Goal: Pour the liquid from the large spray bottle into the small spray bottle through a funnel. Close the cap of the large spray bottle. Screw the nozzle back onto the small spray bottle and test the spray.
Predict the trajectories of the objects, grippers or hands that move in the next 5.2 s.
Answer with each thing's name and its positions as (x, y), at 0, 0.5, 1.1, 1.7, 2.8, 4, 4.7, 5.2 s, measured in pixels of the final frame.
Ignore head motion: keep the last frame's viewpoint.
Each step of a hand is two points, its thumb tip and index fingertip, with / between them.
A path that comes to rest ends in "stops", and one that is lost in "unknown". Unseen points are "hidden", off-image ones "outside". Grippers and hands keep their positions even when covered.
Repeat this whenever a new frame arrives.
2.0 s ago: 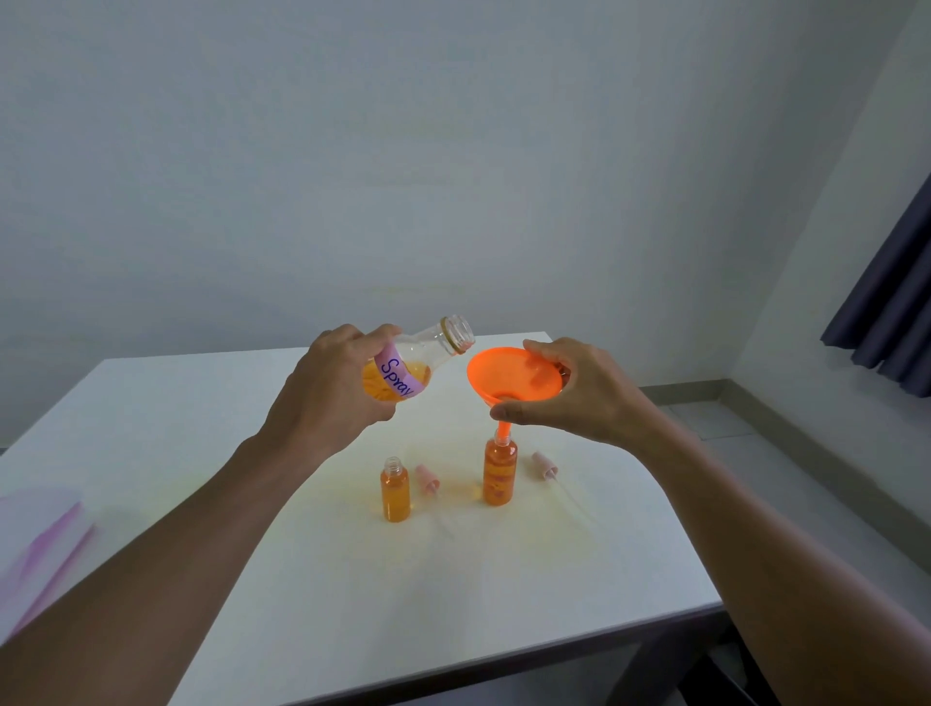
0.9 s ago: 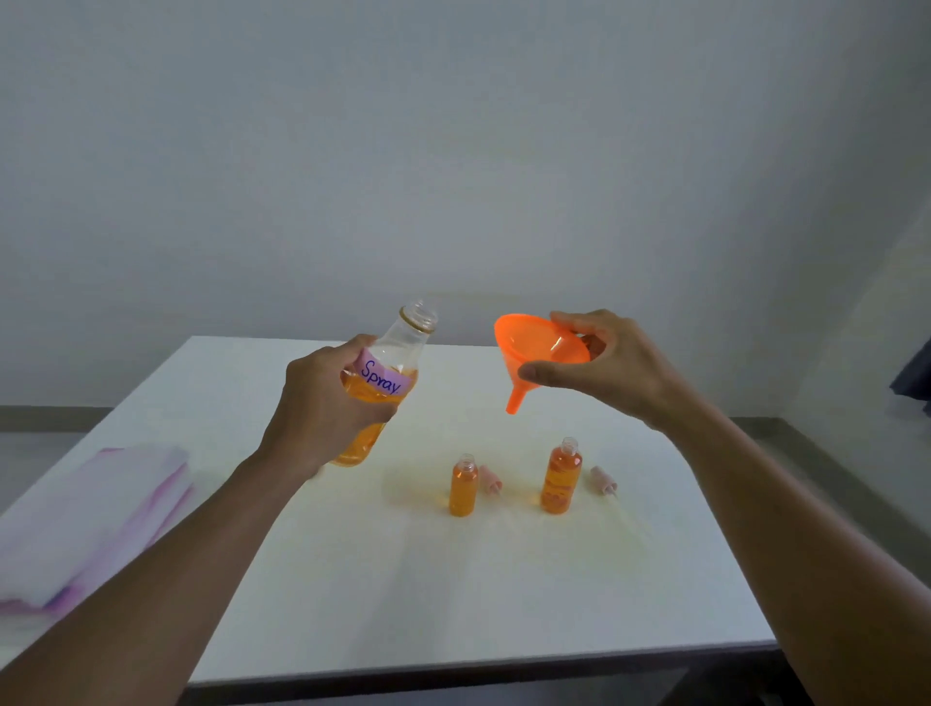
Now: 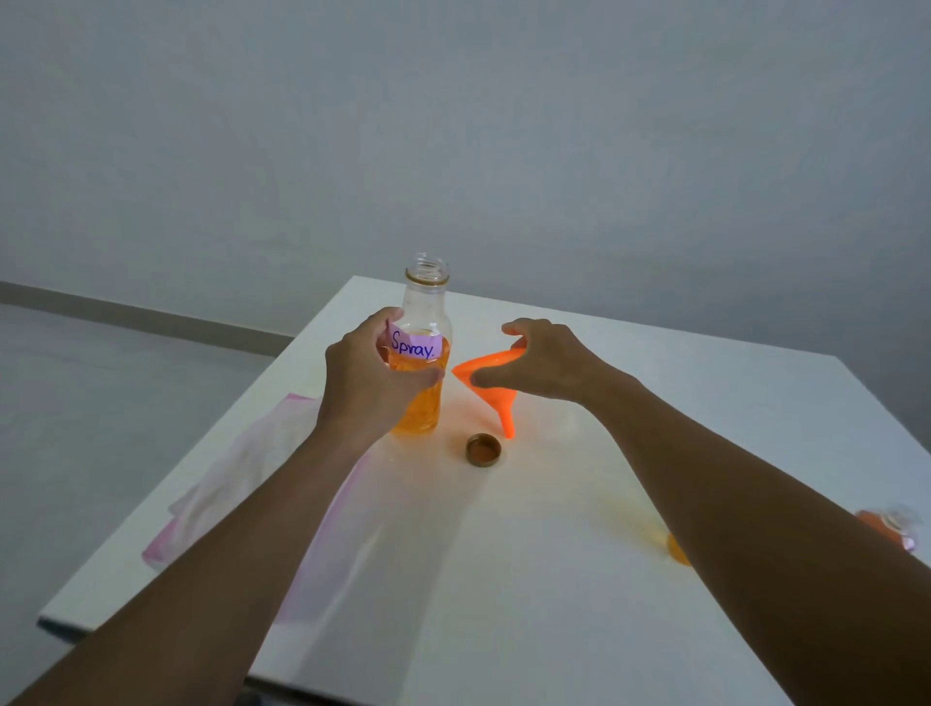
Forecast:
gold bottle cap: (483, 450) (483, 450) (483, 450) (465, 277) (417, 285) (403, 286) (422, 287) (422, 287)
pink spray nozzle: (735, 528) (735, 528) (735, 528) (735, 528) (735, 528) (735, 528) (735, 528) (769, 490)
left hand: (443, 361)/(394, 305) (446, 374)/(397, 318) (431, 386)/(395, 309) (441, 415)/(419, 363) (434, 412)/(411, 366) (435, 413)/(410, 370) (527, 480)/(525, 444) (739, 569)/(710, 508)
right hand: (469, 372)/(503, 325) (464, 381)/(503, 339) (466, 474)/(478, 435) (454, 256)/(472, 251) (427, 296)/(402, 274) (399, 283)/(435, 295) (792, 459)/(728, 420) (728, 516)/(715, 487)

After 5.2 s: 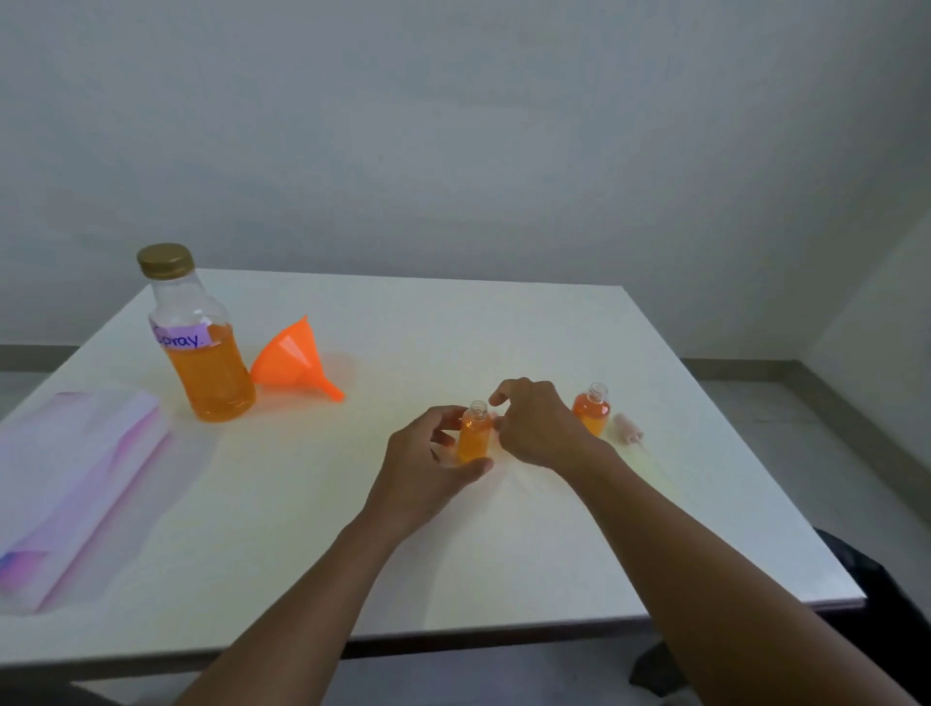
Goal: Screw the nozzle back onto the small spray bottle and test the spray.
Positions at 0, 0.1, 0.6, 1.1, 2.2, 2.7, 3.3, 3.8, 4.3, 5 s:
short small spray bottle: (473, 435) (474, 433) (452, 444) (454, 441) (455, 445) (453, 448) (455, 446) (453, 448) (444, 440) (448, 448)
pink spray nozzle: (500, 390) (502, 378) (509, 325) (480, 371) (470, 405) (466, 410) (472, 405) (469, 406) (449, 400) (447, 411)
clear pinkish nozzle cover: hidden hidden (515, 312) (484, 358) (477, 390) (472, 393) (479, 392) (474, 394) (451, 387) (449, 401)
left hand: (491, 457)/(473, 416) (491, 449)/(478, 420) (474, 461)/(456, 433) (470, 455)/(452, 424) (463, 450)/(456, 428) (464, 451)/(457, 428) (465, 453)/(459, 427) (465, 451)/(457, 429) (467, 444)/(442, 421) (509, 509)/(499, 499)
right hand: (501, 422)/(495, 402) (494, 424)/(492, 403) (503, 331)/(507, 301) (476, 381)/(474, 345) (459, 419)/(459, 361) (450, 426)/(458, 361) (459, 417)/(458, 376) (470, 418)/(455, 388) (484, 411)/(485, 361) (633, 483)/(613, 469)

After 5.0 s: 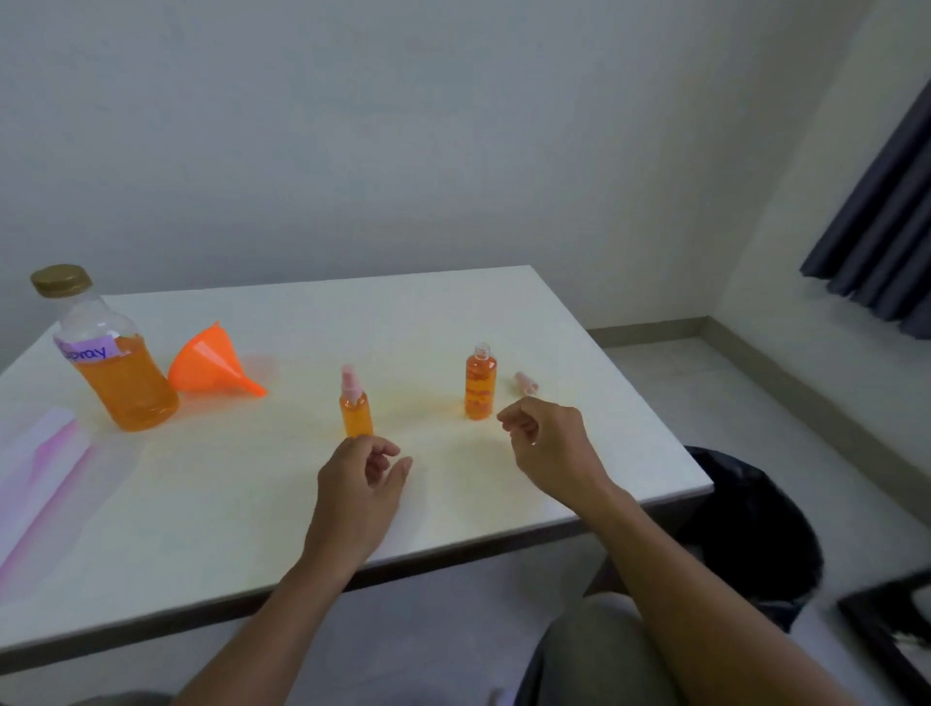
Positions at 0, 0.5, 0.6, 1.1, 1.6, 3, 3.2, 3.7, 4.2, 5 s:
pale pink spray nozzle: (525, 384) (525, 384) (521, 378) (538, 258) (515, 291) (494, 348) (494, 348) (504, 332) stops
clear nozzle cover: hidden hidden hidden (546, 247) (520, 280) (499, 340) (500, 338) (508, 322) stops
left hand: (413, 458)/(403, 451) (504, 400)/(470, 371) (499, 393)/(476, 372) (480, 400)/(461, 374) (481, 398)/(463, 369) (484, 400)/(473, 376) (485, 399)/(473, 375) (495, 386)/(481, 361) (506, 385)/(490, 365) (509, 386)/(471, 350)
right hand: (521, 422)/(505, 414) (515, 378)/(535, 368) (515, 367)/(528, 362) (532, 266)/(530, 254) (512, 311)/(508, 282) (490, 355)/(492, 315) (493, 359)/(489, 313) (499, 327)/(503, 294) (503, 346)/(514, 280) (499, 373)/(503, 355)

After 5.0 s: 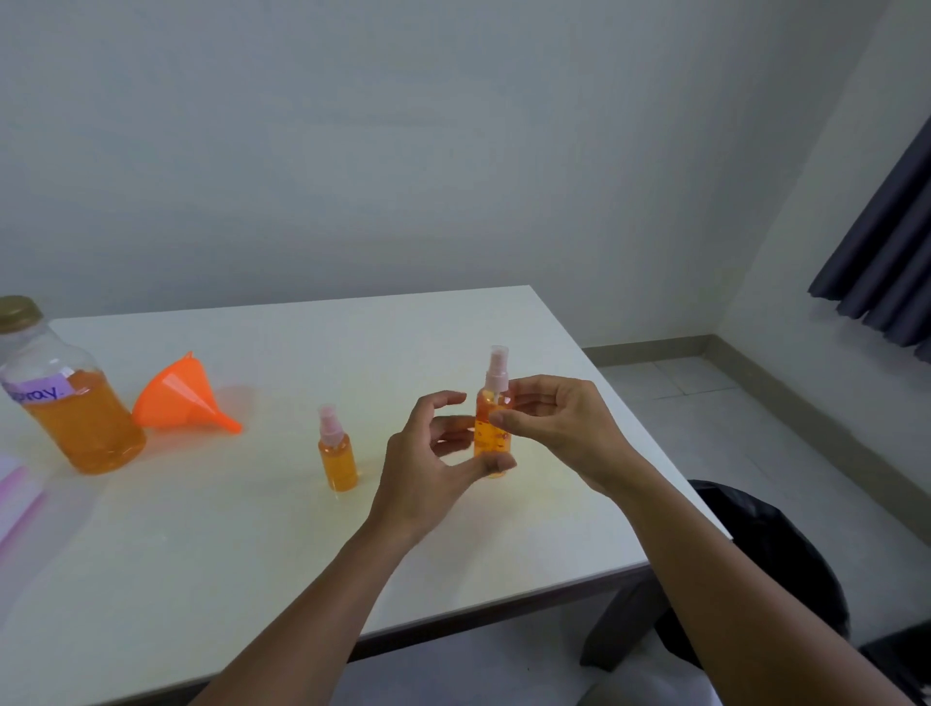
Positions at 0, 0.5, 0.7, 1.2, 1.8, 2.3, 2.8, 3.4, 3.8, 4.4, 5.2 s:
taller small spray bottle: (493, 428) (513, 443) (513, 440) (537, 440) (535, 433) (533, 414) (506, 405) (488, 406) (500, 394) (518, 423) (531, 433)
pale pink spray nozzle: (498, 371) (501, 392) (507, 386) (536, 378) (535, 368) (514, 365) (492, 372) (473, 376) (488, 361) (489, 387) (503, 409)
clear nozzle cover: (499, 358) (481, 334) (458, 387) (434, 463) (414, 471) (417, 473) (415, 475) (413, 472) (418, 473) (464, 367) (491, 399)
left hand: (505, 435)/(463, 390) (483, 327)/(485, 331) (464, 377)/(464, 379) (439, 464)/(443, 458) (422, 480)/(428, 470) (420, 479)/(428, 468) (419, 476)/(427, 465) (419, 473)/(427, 463) (423, 474)/(430, 465) (457, 358)/(454, 351) (495, 390)/(489, 382)
right hand: (495, 417)/(499, 395) (501, 433)/(509, 407) (508, 425)/(514, 392) (507, 409)/(537, 353) (518, 387)/(530, 345) (495, 390)/(505, 344) (481, 399)/(483, 354) (473, 410)/(465, 362) (484, 398)/(482, 343) (481, 429)/(500, 373) (496, 444)/(508, 400)

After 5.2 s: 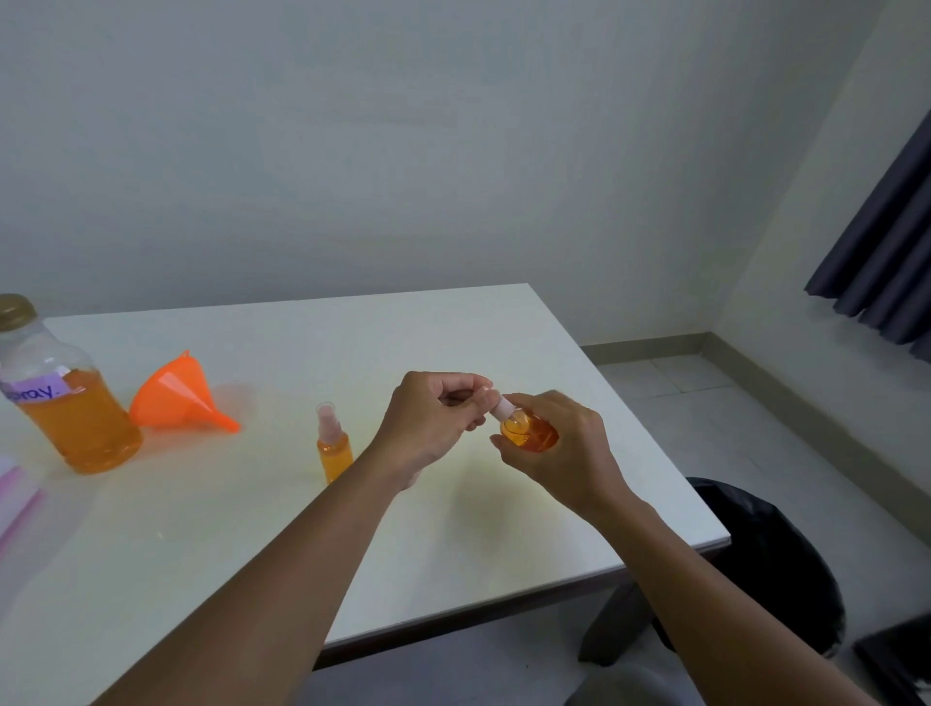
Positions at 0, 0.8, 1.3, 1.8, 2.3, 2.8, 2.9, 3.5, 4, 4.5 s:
short small spray bottle: (336, 460) (336, 460) (363, 447) (388, 440) (397, 434) (395, 440) (393, 438) (392, 443) (394, 433) (421, 404)
pink spray nozzle: (329, 425) (329, 425) (351, 413) (371, 409) (375, 409) (375, 409) (373, 408) (365, 402) (381, 378) (401, 364)
pale pink spray nozzle: (502, 408) (537, 396) stops
clear nozzle cover: (490, 397) (540, 385) stops
clear pinkish nozzle cover: (326, 413) (326, 413) (341, 399) (357, 396) (361, 402) (367, 393) (368, 391) (305, 307) (286, 449) (282, 471)
left hand: (494, 388)/(488, 381) (323, 430)/(334, 428) (343, 401)/(348, 409) (357, 377)/(368, 398) (351, 383)/(369, 397) (371, 381)/(373, 397) (373, 379)/(376, 396) (294, 292)/(308, 315) (281, 445)/(288, 457) (277, 468)/(286, 470)
right hand: (495, 442)/(507, 398) (493, 440)/(535, 406) (328, 462)/(351, 430) (358, 443)/(376, 427) (382, 438)/(396, 419) (363, 436)/(375, 407) (363, 430)/(376, 410) (361, 408)/(358, 430) (387, 382)/(378, 353) (389, 374)/(397, 343)

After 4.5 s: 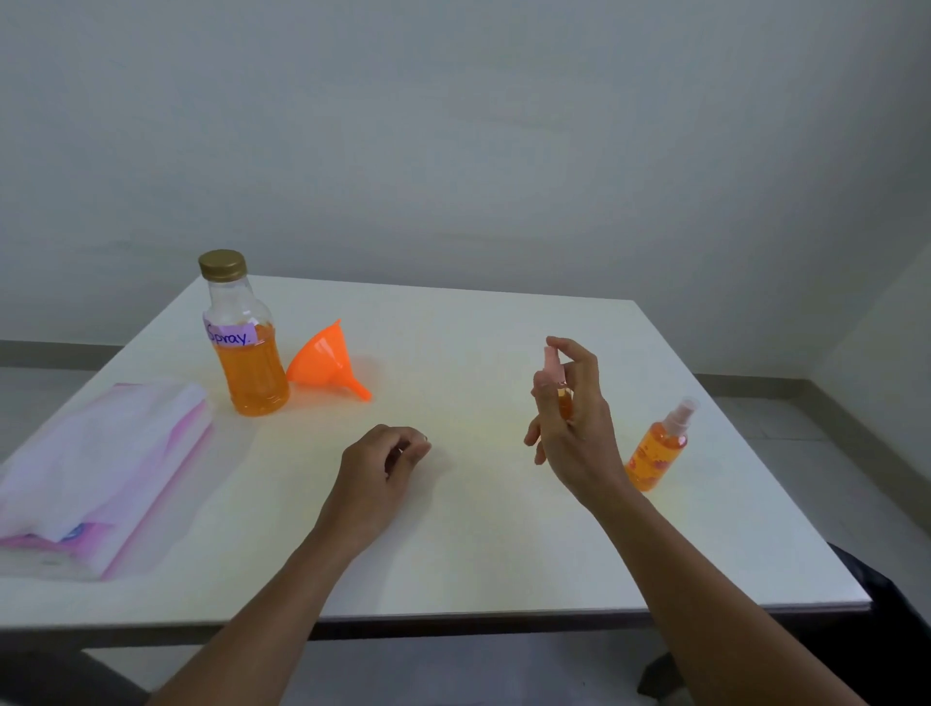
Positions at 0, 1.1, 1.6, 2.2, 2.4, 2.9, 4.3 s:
short small spray bottle: (561, 406) hidden (522, 441) (524, 436) (525, 436) (514, 443) (493, 469)
pink spray nozzle: (553, 364) (532, 388) (492, 408) (482, 407) (488, 402) (483, 410) (499, 430)
clear pinkish nozzle cover: (419, 445) (416, 443) (432, 416) (455, 382) (475, 388) (473, 396) (500, 421)
left hand: (418, 442)/(424, 446) (415, 440)/(423, 441) (429, 409)/(437, 411) (445, 379)/(462, 383) (465, 382)/(479, 386) (469, 384)/(482, 386) (498, 466)/(500, 435)
right hand: (543, 373)/(551, 344) (532, 401)/(533, 369) (491, 452)/(504, 395) (491, 444)/(498, 400) (492, 442)/(504, 394) (477, 444)/(494, 407) (524, 495)/(517, 470)

